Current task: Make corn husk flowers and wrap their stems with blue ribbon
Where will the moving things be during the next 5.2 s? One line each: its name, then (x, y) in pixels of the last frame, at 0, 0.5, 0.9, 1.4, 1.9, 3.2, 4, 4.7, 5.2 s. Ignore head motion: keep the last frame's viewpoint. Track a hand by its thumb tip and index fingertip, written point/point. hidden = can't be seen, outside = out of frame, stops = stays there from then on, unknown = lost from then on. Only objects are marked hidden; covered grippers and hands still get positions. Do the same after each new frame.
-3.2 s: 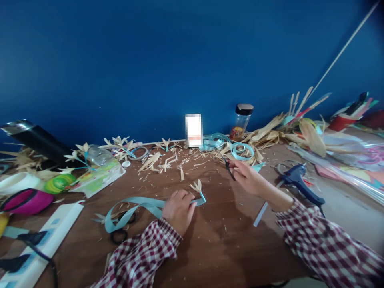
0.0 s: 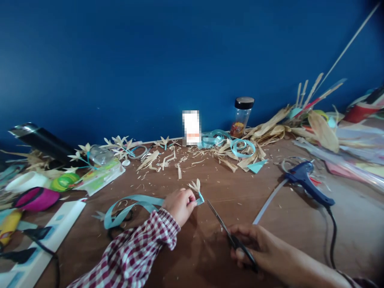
black-handled scissors: (232, 238) (218, 240) (209, 224) (210, 223) (212, 223) (210, 220) stops
corn husk flower with blue stem: (197, 190) (192, 189) (190, 191) (190, 190) (190, 190) (189, 189) (183, 183) (186, 179) (187, 182)
long light blue ribbon: (133, 202) (127, 196) (125, 194) (128, 192) (128, 192) (126, 190) (122, 193) (129, 188) (131, 189)
left hand: (195, 203)/(194, 204) (191, 196)/(193, 198) (192, 199)/(193, 203) (193, 198)/(193, 203) (193, 199)/(193, 203) (193, 195)/(192, 201) (189, 191)/(197, 191) (190, 191)/(192, 194) (191, 192)/(193, 195)
right hand: (233, 255)/(223, 240) (214, 248)/(216, 248) (207, 229)/(207, 231) (208, 229)/(207, 227) (209, 228)/(208, 226) (208, 224)/(208, 224) (208, 219)/(202, 220) (211, 220)/(202, 220) (214, 220)/(204, 221)

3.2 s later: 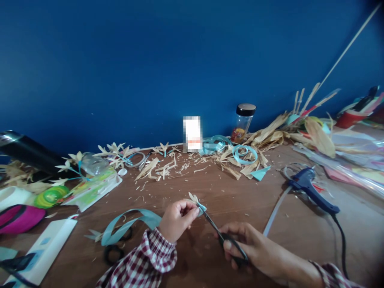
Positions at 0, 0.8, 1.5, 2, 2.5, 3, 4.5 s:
black-handled scissors: (221, 236) (219, 234) (220, 234) (221, 235) (223, 236) (226, 236) (230, 250)
corn husk flower with blue stem: (196, 201) (189, 195) (192, 191) (193, 194) (193, 194) (194, 194) (200, 203)
long light blue ribbon: (133, 215) (136, 225) (138, 221) (139, 220) (140, 220) (141, 220) (145, 222)
left hand: (200, 208)/(198, 214) (197, 205)/(204, 203) (198, 205)/(199, 207) (199, 206)/(199, 208) (199, 207)/(195, 211) (200, 207)/(195, 211) (207, 216)/(201, 220)
right hand: (221, 243)/(218, 240) (222, 239)/(213, 237) (225, 239)/(212, 237) (228, 239)/(215, 238) (230, 239)/(215, 237) (232, 240)/(217, 240) (238, 258)/(221, 259)

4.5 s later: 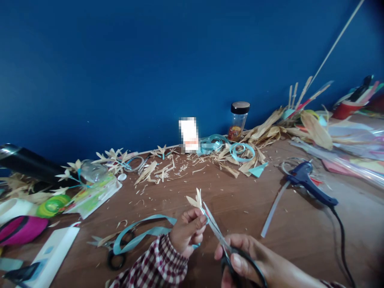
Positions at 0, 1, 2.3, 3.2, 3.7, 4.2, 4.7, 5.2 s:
black-handled scissors: (228, 249) (238, 251) (238, 254) (247, 257) (245, 259) (246, 262) (247, 264) (246, 196)
corn husk flower with blue stem: (198, 204) (200, 209) (204, 215) (206, 217) (208, 220) (210, 223) (214, 228) (204, 221)
long light blue ribbon: (143, 226) (144, 226) (145, 230) (147, 228) (149, 228) (149, 230) (150, 230) (147, 226)
left hand: (205, 217)/(200, 220) (210, 222)/(203, 226) (217, 229)/(210, 233) (219, 231)/(212, 236) (221, 235)/(215, 240) (224, 240)/(221, 246) (232, 251)/(227, 258) (214, 232)/(216, 229)
right hand: (235, 257)/(220, 259) (238, 243)/(232, 267) (245, 254)/(234, 271) (249, 253)/(245, 276) (246, 258)/(243, 278) (250, 263)/(242, 281) (252, 263)/(243, 279) (248, 210)/(255, 200)

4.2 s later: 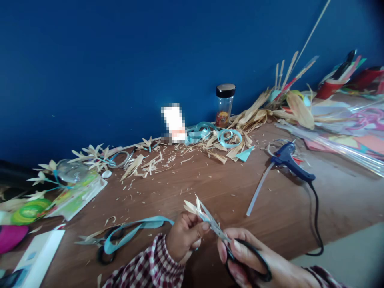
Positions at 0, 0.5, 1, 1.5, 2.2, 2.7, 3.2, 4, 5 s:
black-handled scissors: (229, 242) (230, 244) (232, 181) (200, 165) stops
corn husk flower with blue stem: (196, 210) (200, 215) (190, 209) (180, 199) (184, 201) (194, 181) (195, 175) (183, 180) (192, 195)
long light blue ribbon: (137, 224) (139, 224) (136, 219) (133, 215) (135, 220) (138, 206) (113, 189) stops
left hand: (209, 225)/(207, 230) (217, 234)/(213, 240) (200, 219)/(203, 215) (190, 208)/(193, 205) (193, 210)/(195, 207) (171, 181)/(185, 190) (191, 188)/(183, 172) (179, 181)/(176, 173) (190, 188)/(192, 190)
right hand: (231, 243)/(226, 259) (234, 243)/(227, 257) (234, 194)/(240, 184) (207, 174)/(205, 166) (190, 182)/(188, 185) (194, 177)/(198, 177) (198, 172)/(201, 173) (191, 178)/(193, 181) (188, 180)/(191, 184)

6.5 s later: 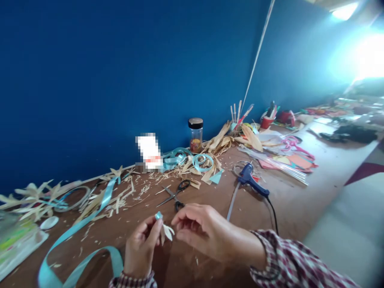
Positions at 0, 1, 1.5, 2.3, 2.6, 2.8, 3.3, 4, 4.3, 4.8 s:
blue hot glue gun: (249, 177) (262, 169) (248, 175) (192, 213) (195, 213) (193, 215) (195, 214) (195, 214) (193, 214) (191, 212)
right hand: (182, 228)/(176, 225) (266, 179)/(264, 175) (253, 182)/(243, 185) (198, 220)/(203, 238) (200, 220)/(206, 239) (199, 222)/(205, 240) (199, 222)/(205, 240) (199, 221)/(205, 239) (199, 220)/(205, 239) (197, 219)/(202, 236)

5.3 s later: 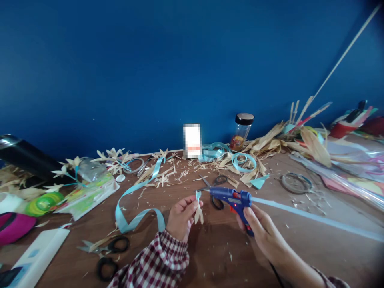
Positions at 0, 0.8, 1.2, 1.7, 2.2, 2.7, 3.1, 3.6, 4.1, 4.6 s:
corn husk flower with blue stem: (199, 208) (199, 207) (199, 208) (207, 217) (209, 224) (205, 213) (202, 208) (197, 203) (189, 200) (189, 199)
blue hot glue gun: (235, 200) (236, 202) (232, 203) (239, 184) (228, 194) (229, 193) (231, 192) (237, 191) (239, 218) (241, 214)
left hand: (199, 201)/(197, 199) (200, 201)/(196, 200) (201, 202)/(197, 200) (208, 215)/(208, 212) (216, 228)/(211, 226) (211, 215)/(204, 202) (207, 209)/(203, 205) (203, 205)/(197, 202) (197, 200)/(190, 197) (196, 200)/(190, 197)
right hand: (244, 209)/(242, 227) (243, 210)/(242, 228) (241, 209)/(241, 227) (234, 205)/(236, 202) (227, 218)/(226, 208) (223, 220)/(224, 208) (221, 219)/(224, 208) (233, 212)/(233, 214) (248, 227)/(247, 251) (249, 225)/(248, 246)

